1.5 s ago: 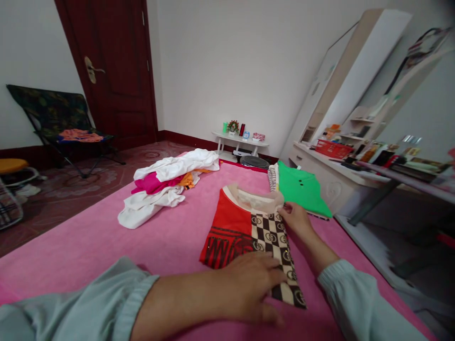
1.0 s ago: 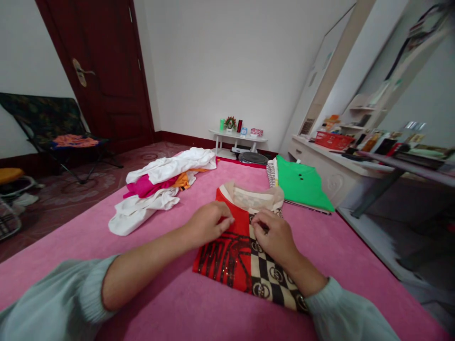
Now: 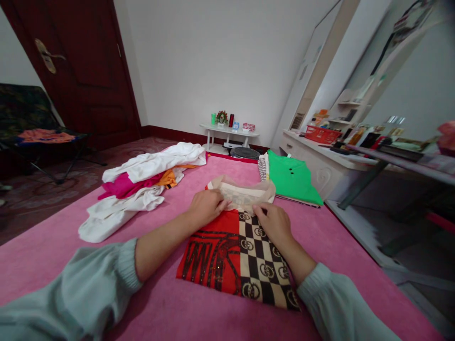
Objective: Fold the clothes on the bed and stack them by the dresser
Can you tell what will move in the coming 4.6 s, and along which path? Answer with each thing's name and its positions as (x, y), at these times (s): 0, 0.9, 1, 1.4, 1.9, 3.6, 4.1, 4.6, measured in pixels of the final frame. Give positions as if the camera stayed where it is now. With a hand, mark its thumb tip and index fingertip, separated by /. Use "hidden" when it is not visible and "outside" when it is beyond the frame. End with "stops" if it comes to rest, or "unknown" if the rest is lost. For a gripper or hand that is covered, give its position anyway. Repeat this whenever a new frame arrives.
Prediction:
red and checkered top: (239, 242) (240, 242) (240, 242) (239, 240) (239, 240) (239, 235) (238, 226) (237, 231)
left hand: (228, 203)/(222, 207) (228, 207)/(221, 184) (228, 209)/(221, 184) (227, 211)/(218, 183) (225, 208)/(214, 184) (220, 202)/(217, 182) (218, 197)/(212, 173) (218, 224)/(222, 213)
right hand: (257, 207)/(257, 215) (251, 201)/(264, 191) (250, 202)/(264, 191) (250, 209)/(263, 192) (260, 210)/(269, 198) unknown

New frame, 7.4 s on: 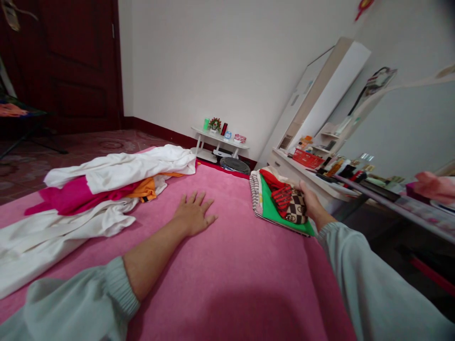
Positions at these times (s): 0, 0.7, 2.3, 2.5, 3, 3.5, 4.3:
white T-shirt with blue lettering: (128, 167) (128, 167) (128, 167) (128, 167) (128, 167) (128, 167) (135, 159)
right hand: (296, 185)/(288, 187) (272, 208)/(272, 190) unknown

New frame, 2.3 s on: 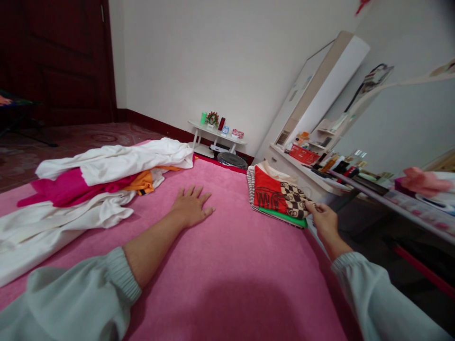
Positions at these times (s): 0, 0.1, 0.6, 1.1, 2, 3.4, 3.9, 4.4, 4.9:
white T-shirt with blue lettering: (122, 160) (122, 160) (122, 160) (122, 160) (132, 150) (204, 234) (197, 226) (216, 223) (205, 308)

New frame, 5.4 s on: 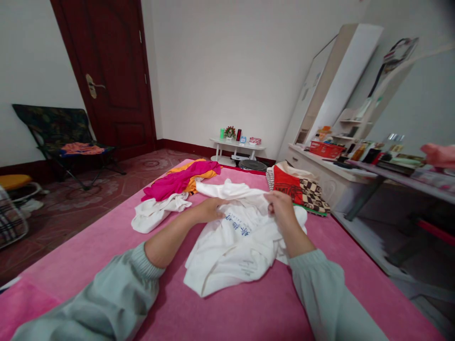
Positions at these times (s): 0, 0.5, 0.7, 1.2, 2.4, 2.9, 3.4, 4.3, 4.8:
white T-shirt with blue lettering: (240, 235) (247, 229) (244, 207) (236, 214) (239, 193) (247, 199) (240, 211) (252, 198) (244, 185)
left hand: (224, 217)/(230, 202) (223, 199)/(226, 190) (198, 169)/(197, 162) (196, 197)/(205, 189) (205, 185)/(211, 182) (209, 170)/(216, 179) (230, 223)/(224, 198) (225, 160)/(223, 159) (230, 214)/(228, 199)
right hand: (267, 196)/(269, 199) (314, 186)/(317, 189) (293, 184)/(300, 180) (261, 238)/(252, 219) (268, 187)/(272, 187) (292, 177)/(294, 175) (252, 225)/(259, 199) (288, 214)/(280, 199) (261, 217)/(260, 208)

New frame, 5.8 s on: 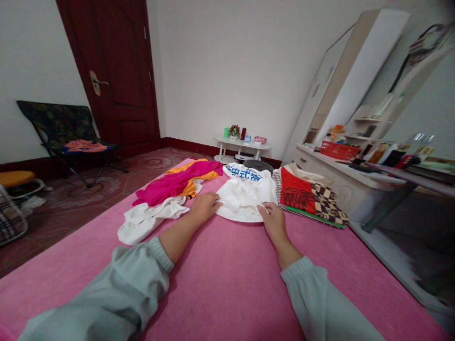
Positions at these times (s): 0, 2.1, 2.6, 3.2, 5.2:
white T-shirt with blue lettering: (245, 193) (242, 220) (239, 217) (250, 218) (219, 212)
left hand: (220, 204)/(220, 204) (214, 223)/(221, 216) (230, 204)/(230, 195) (230, 203)/(229, 195) (193, 176)/(192, 176)
right hand: (259, 207)/(261, 207) (343, 265)/(350, 277) (276, 205)/(276, 199) (305, 166)/(304, 167) (213, 154)/(214, 152)

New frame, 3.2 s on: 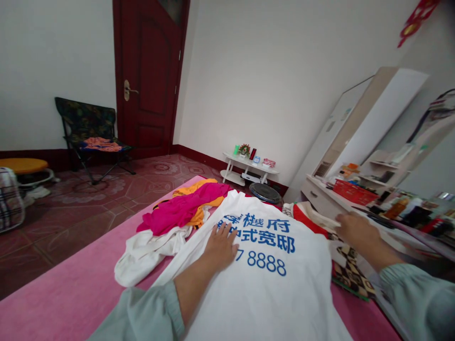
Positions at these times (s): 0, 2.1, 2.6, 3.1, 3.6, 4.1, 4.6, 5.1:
white T-shirt with blue lettering: (257, 263) (225, 253) (236, 254) (241, 258) (245, 262) (240, 263) stops
left hand: (239, 244)/(238, 231) (204, 206)/(203, 205) (218, 215)/(222, 210) (232, 236)/(233, 228) stops
right hand: (326, 217)/(325, 218) (226, 182)/(228, 179) (240, 190)/(237, 192) unknown

